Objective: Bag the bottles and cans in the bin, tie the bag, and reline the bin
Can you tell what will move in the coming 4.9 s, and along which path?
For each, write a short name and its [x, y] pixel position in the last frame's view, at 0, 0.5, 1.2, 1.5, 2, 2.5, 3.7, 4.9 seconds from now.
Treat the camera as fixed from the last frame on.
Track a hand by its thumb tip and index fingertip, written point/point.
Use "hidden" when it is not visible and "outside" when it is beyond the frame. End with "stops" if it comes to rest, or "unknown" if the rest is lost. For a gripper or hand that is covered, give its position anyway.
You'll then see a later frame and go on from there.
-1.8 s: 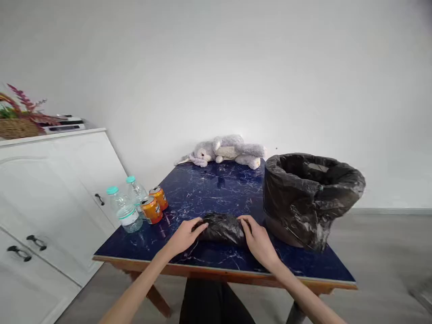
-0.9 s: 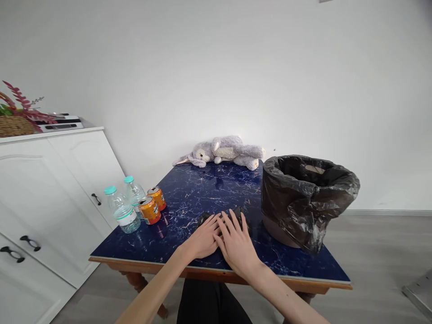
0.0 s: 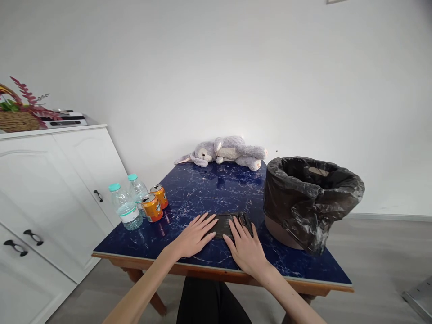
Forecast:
folded black trash bag: [227, 225] [224, 227] [239, 204] [244, 199] [244, 201] [244, 204] [254, 192] hidden
mauve plastic bin: [302, 211] [302, 211] [302, 211] [302, 211] [302, 211] [302, 211] [302, 211] [238, 206]
translucent black bin liner: [311, 200] [311, 200] [311, 200] [311, 200] [311, 200] [311, 200] [311, 200] [242, 196]
left hand: [213, 237]/[220, 219] [197, 233]/[201, 219] [194, 229]/[193, 213] [194, 230]/[193, 213] [194, 230]/[194, 215] [194, 230]/[194, 216] [193, 230]/[194, 217] [193, 231]/[195, 220]
right hand: [225, 237]/[230, 220] [201, 263]/[213, 238] [229, 216]/[238, 207] [232, 210]/[240, 200] [228, 218]/[234, 208] [215, 230]/[224, 215] [239, 206]/[249, 200] [240, 194]/[242, 191]

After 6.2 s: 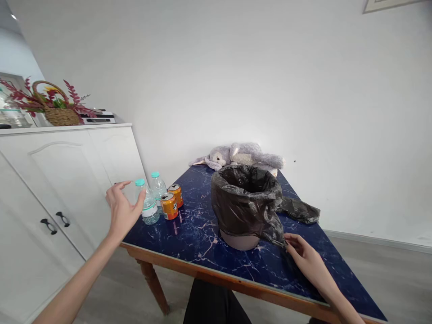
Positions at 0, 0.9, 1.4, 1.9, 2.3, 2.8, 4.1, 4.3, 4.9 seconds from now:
translucent black bin liner: [246, 202] [240, 203] [236, 203] [239, 203] [238, 204] [237, 203] stops
clear bottle with teal cap: [148, 203] [225, 140] [264, 185] [264, 185] hidden hidden hidden hidden hidden
clear bottle with teal cap: [159, 190] [159, 190] [159, 190] [159, 190] [157, 192] [229, 139] hidden hidden hidden
orange soda can: [169, 207] [169, 207] [169, 207] [169, 207] [169, 207] [169, 207] [169, 207] [170, 208] [229, 166]
left hand: [144, 191]/[130, 182] [205, 127]/[197, 117] [216, 173]/[214, 164] [153, 172]/[147, 166] [157, 177]/[155, 172] [213, 137]/[208, 113] [179, 189]/[167, 184] [177, 202]/[165, 199] [237, 168]/[227, 148]

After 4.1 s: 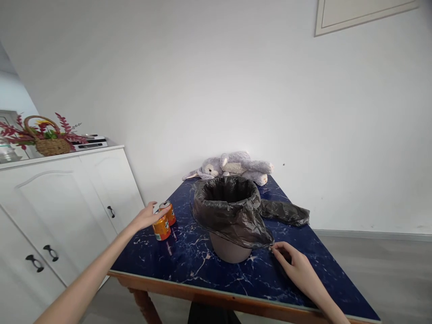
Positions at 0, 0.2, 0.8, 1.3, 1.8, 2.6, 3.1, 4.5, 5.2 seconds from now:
translucent black bin liner: [229, 212] [230, 211] [229, 213] [227, 211] [227, 211] [228, 213] [228, 212] [227, 181] [225, 179]
orange soda can: [161, 227] [162, 228] [212, 180] [230, 202] [230, 202] hidden hidden hidden hidden
orange soda can: [169, 215] [169, 215] [169, 215] [169, 215] [167, 214] [227, 196] [224, 195] hidden hidden
left hand: [169, 208]/[159, 203] [169, 222]/[157, 219] [213, 184]/[205, 166] [180, 179]/[179, 176] [172, 207]/[169, 201] [227, 184]/[223, 174] [200, 179]/[197, 179] [201, 154]/[195, 151] [196, 158]/[189, 155]
right hand: [273, 249]/[271, 252] [273, 249]/[271, 251] [272, 248]/[270, 251] [273, 248]/[270, 250] [272, 248]/[270, 251] [273, 247]/[270, 249] [273, 247]/[270, 249] [251, 152]/[253, 146] [250, 141]/[251, 131]

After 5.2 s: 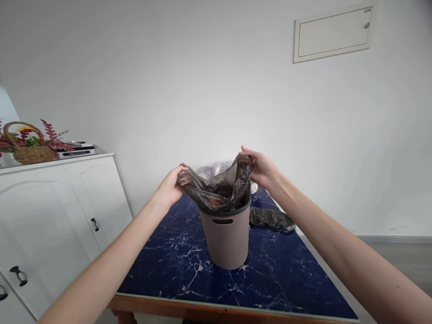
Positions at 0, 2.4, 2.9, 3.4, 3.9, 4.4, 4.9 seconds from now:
translucent black bin liner: [218, 190] [222, 180] [215, 147] [260, 228] [271, 245] [240, 227] [227, 237]
left hand: [190, 170]/[184, 167] [199, 161]/[201, 160] [169, 93]/[175, 89] unknown
right hand: [241, 155]/[242, 146] [238, 158]/[238, 158] [243, 97]/[237, 97] [279, 115]/[289, 119] [258, 167]/[269, 175] [243, 170]/[247, 173] [268, 192]/[275, 205]

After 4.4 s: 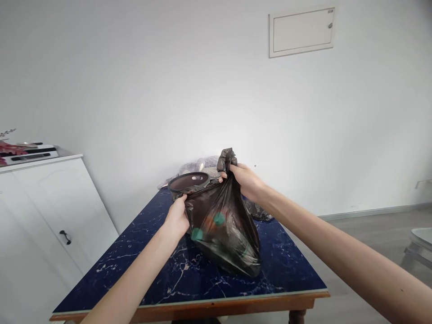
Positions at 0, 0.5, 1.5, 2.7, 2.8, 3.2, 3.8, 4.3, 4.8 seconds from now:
translucent black bin liner: [221, 225] [209, 237] [202, 282] [199, 296] [199, 294] [202, 290] [201, 294] [204, 295] [198, 292]
left hand: [191, 197]/[196, 192] [181, 207]/[183, 204] [166, 243]/[161, 265] [189, 260]/[192, 258] [187, 254]/[193, 253] [172, 243]/[181, 254] [197, 255]/[197, 242] [201, 252]/[198, 262] unknown
right hand: [221, 166]/[226, 170] [247, 187]/[254, 199] [180, 315]/[184, 266] [189, 248]/[192, 255] [199, 239]/[208, 257] [228, 227]/[235, 247] [207, 233]/[213, 249] [202, 244]/[193, 248] [207, 239]/[199, 255]

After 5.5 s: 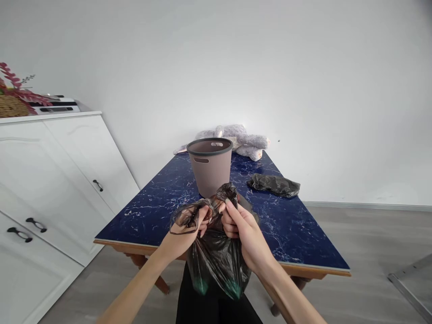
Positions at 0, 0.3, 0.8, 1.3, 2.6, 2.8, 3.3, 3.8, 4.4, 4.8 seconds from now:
translucent black bin liner: [219, 249] [221, 250] [225, 247] [220, 245] [233, 246] [232, 246] [240, 248] [239, 246] [244, 247] [243, 248]
left hand: [211, 209]/[206, 222] [208, 222]/[216, 217] unknown
right hand: [228, 201]/[223, 214] [210, 219]/[211, 209] [184, 246]/[188, 216] [216, 201]/[201, 199] [227, 224]/[221, 227] [232, 231]/[218, 234] [228, 210]/[221, 215] [238, 224]/[237, 224] [243, 211]/[232, 209] [241, 218]/[235, 210]

